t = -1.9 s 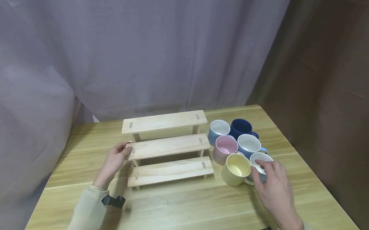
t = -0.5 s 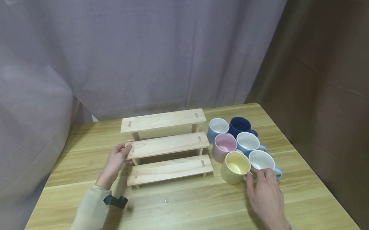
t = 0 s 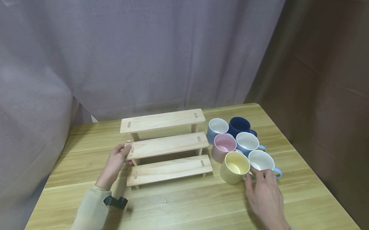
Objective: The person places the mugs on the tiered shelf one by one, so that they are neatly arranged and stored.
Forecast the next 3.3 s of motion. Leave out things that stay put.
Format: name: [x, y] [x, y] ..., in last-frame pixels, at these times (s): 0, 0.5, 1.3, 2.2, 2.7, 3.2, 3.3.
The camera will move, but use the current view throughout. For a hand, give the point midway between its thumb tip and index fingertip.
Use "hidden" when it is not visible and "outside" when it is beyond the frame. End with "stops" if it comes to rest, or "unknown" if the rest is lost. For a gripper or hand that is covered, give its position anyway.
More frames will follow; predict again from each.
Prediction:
yellow mug: [235, 168] [235, 168] [235, 169] [233, 169] [235, 165] [235, 152] [232, 148]
right hand: [255, 172] [253, 174] [252, 176] [251, 177] [255, 172] [255, 157] [253, 152]

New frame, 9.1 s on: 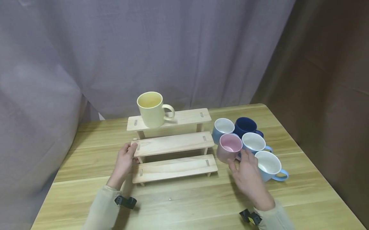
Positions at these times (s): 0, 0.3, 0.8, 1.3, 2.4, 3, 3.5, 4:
pink mug: [229, 148] [229, 148] [229, 150] [229, 151] [233, 151] [241, 136] [228, 115] [203, 105]
right hand: [242, 154] [241, 155] [240, 157] [244, 157] [249, 159] [262, 144] [249, 119] [223, 106]

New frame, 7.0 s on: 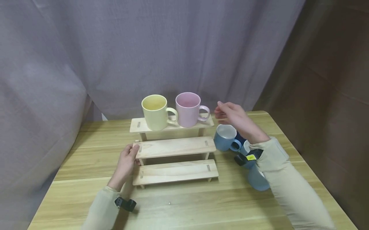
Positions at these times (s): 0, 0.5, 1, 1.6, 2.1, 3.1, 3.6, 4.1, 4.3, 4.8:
light blue mug with white interior: [258, 178] [258, 178] [258, 178] [258, 178] [269, 179] [268, 180] [265, 180] [264, 178] [258, 175] [210, 157]
right hand: [223, 107] [250, 122] [286, 144] [294, 176] [287, 174] [284, 182] [284, 183] [288, 181] [283, 175] [241, 154]

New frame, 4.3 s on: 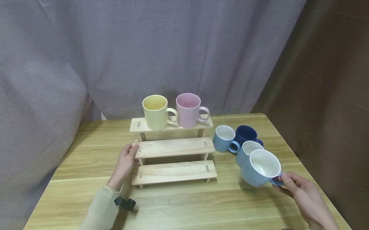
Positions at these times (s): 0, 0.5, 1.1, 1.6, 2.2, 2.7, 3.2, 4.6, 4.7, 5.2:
light blue mug with white interior: [261, 168] [218, 151] [175, 141] [166, 141] [160, 142] stops
right hand: [281, 176] [240, 154] [195, 141] [186, 139] [180, 140] [179, 140] [179, 140] [261, 141] [267, 143] [275, 151]

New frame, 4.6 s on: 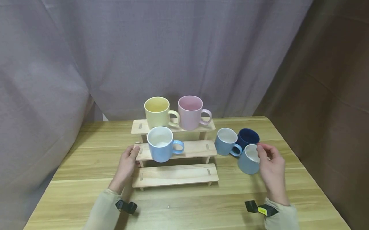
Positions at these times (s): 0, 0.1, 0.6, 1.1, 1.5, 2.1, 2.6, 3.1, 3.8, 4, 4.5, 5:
light blue mug with white interior: [250, 159] [250, 159] [250, 159] [253, 159] [252, 159] [253, 159] [252, 160] [251, 162] [249, 163] [249, 163] [251, 157] [237, 147]
right hand: [264, 145] [270, 147] [277, 155] [276, 156] [276, 157] [277, 159] [278, 162] [270, 166] [264, 170] [265, 170] [267, 164] [256, 153]

